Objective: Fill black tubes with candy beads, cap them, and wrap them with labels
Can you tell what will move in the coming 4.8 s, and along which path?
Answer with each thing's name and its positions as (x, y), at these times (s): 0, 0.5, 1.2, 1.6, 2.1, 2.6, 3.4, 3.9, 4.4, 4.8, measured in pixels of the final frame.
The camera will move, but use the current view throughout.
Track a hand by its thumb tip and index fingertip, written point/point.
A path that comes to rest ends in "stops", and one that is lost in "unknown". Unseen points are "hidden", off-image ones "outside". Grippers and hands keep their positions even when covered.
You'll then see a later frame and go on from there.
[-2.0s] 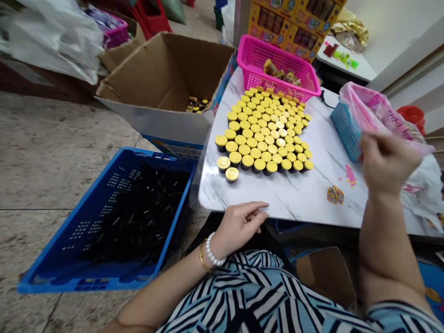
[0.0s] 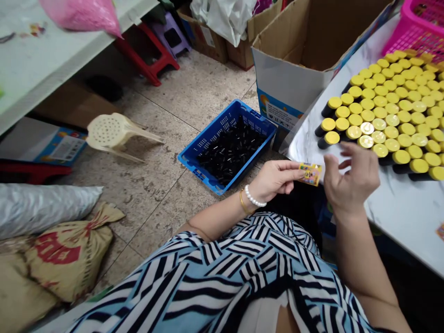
black tube with yellow cap: (330, 140) (338, 171) (339, 178) (348, 180) (340, 182) (348, 182) (361, 192) (357, 195) (361, 194) outside
colorful yellow label sleeve: (309, 174) (311, 167) (320, 172) (330, 173) (337, 180) (345, 180) (360, 190) (356, 191) (360, 192) outside
left hand: (309, 174)/(305, 172) (311, 165)/(306, 166) (321, 166)/(315, 169) (320, 166)/(318, 163) (354, 194)/(347, 180) (357, 190)/(355, 182) (368, 190)/(356, 194) (378, 192)/(351, 199) (370, 189)/(351, 208) (368, 187)/(354, 179)
right hand: (323, 158)/(333, 151) (344, 174)/(346, 162) (338, 180)/(351, 175) (345, 185)/(372, 179) unknown

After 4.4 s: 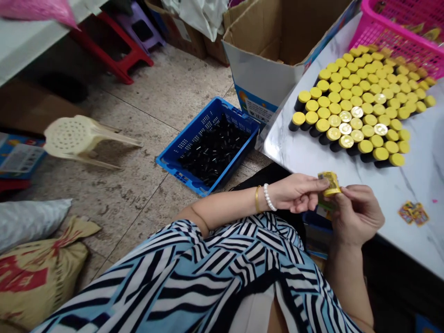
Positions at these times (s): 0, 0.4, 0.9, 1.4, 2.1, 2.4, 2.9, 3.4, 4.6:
black tube with yellow cap: (330, 184) (402, 123) (390, 2) stops
colorful yellow label sleeve: (329, 182) (399, 121) (390, 2) stops
colorful yellow label sleeve: (407, 212) (407, 212) (407, 212) (425, 210) (315, 186) (314, 184) (294, 170) (286, 168) (272, 172)
left hand: (338, 178)/(324, 198) (339, 176)/(329, 170) (336, 181)/(328, 176) (351, 185)/(337, 179) (312, 189)/(304, 185) (309, 185)/(301, 183) (292, 175)/(288, 172) (278, 166)/(274, 165) (271, 169)/(272, 172)
right hand: (333, 192)/(342, 190) (412, 118)/(422, 114) outside (438, 213)/(433, 217) (317, 188)/(320, 188) (314, 187)/(318, 186) (294, 176)/(299, 176) (285, 173)/(289, 173) (281, 164)/(282, 163)

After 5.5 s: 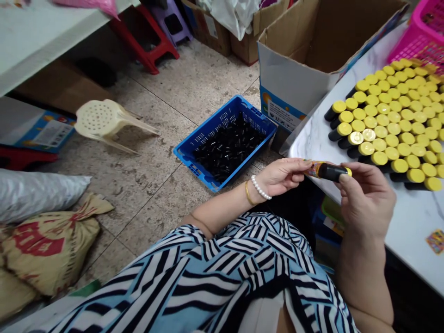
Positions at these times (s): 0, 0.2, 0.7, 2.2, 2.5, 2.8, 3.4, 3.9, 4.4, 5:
black tube with yellow cap: (334, 173) (333, 177) (334, 178) (349, 202) (350, 203) (364, 198) outside hidden hidden hidden
colorful yellow label sleeve: (316, 169) (316, 171) (319, 171) (348, 201) (349, 202) (363, 197) outside hidden hidden hidden
colorful yellow label sleeve: (436, 241) (436, 241) (436, 241) (436, 241) (436, 241) (436, 241) (436, 241) (437, 237) (391, 222) (349, 208)
left hand: (316, 166)/(314, 168) (318, 166)/(313, 169) (322, 170)/(316, 169) (361, 198)/(350, 196) (362, 195)/(349, 195) (388, 187)/(359, 194) (383, 175)/(369, 175) (391, 187)/(370, 187) (393, 219)/(376, 204) (342, 205)/(333, 198)
right hand: (338, 174)/(345, 166) (337, 178)/(346, 172) (331, 183)/(349, 176) (353, 207)/(357, 205) (351, 209)/(358, 207) (360, 205)/(369, 201) outside outside (393, 221)/(392, 218) (340, 208)/(369, 193)

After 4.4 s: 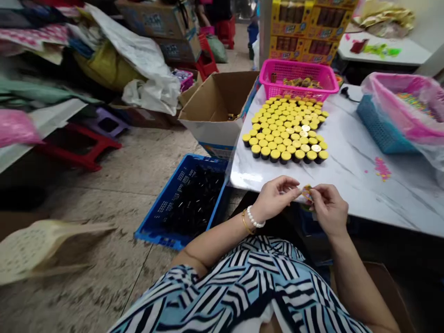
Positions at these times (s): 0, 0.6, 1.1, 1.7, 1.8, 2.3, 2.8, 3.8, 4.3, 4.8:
black tube with yellow cap: (285, 157) (285, 157) (285, 157) (285, 157) (285, 163) (280, 178) (275, 181) (271, 191) (273, 202) (272, 201)
colorful yellow label sleeve: (307, 193) (267, 202) (258, 200) (251, 188) (252, 185) (264, 178) (269, 181) (268, 191) (268, 199) (268, 200)
left hand: (301, 191)/(297, 186) (263, 201)/(261, 199) (260, 202)/(258, 200) (253, 186)/(255, 187) (254, 181)/(255, 183) (267, 174)/(267, 175) (264, 176)/(269, 176) (269, 191)/(272, 186) (273, 191)/(276, 193) (275, 186)/(277, 196)
right hand: (315, 191)/(317, 189) (272, 203)/(282, 183) (263, 203)/(269, 182) (286, 165)/(290, 161) (285, 168)/(291, 160) (285, 180)/(288, 170) (279, 190)/(286, 176) (278, 205)/(281, 187) (279, 201)/(279, 193) (280, 206)/(282, 201)

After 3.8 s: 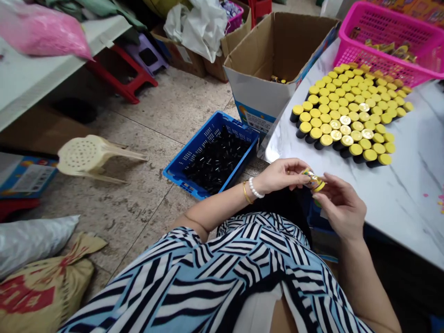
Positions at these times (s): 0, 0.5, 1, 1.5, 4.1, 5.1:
black tube with yellow cap: (315, 181) (314, 193) (313, 192) (320, 185) hidden hidden
colorful yellow label sleeve: (314, 180) (314, 190) (314, 190) (319, 184) hidden hidden
left hand: (316, 181)/(314, 176) (323, 183)/(317, 184) (324, 178)/(316, 187) (333, 175)/(316, 184) (355, 191)/(344, 186) (348, 190)/(342, 185)
right hand: (314, 197)/(324, 179) (317, 194)/(322, 186) (317, 199)/(322, 196) (318, 192)/(329, 182) outside outside

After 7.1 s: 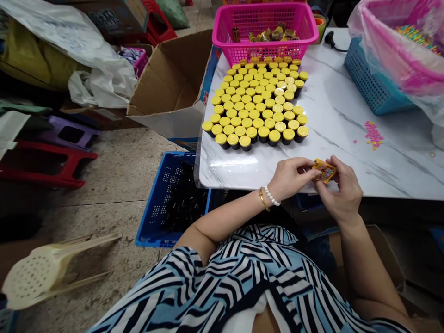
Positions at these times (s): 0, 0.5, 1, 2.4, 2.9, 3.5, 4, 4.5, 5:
stack of red and yellow labels: (324, 171) (328, 170) (325, 174) (395, 162) stops
small bunch of yellow labels: hidden hidden hidden (294, 176) (330, 156) (331, 157) (321, 161) stops
left hand: (320, 173)/(317, 166) (325, 179)/(324, 170) (317, 177)/(317, 174) (295, 182)/(293, 167) (280, 178)/(277, 162) (263, 180)/(264, 175) (261, 193)/(263, 195) (273, 200)/(273, 208) (277, 204)/(278, 208)
right hand: (318, 178)/(334, 157) (323, 177)/(334, 162) (323, 186)/(326, 161) unknown

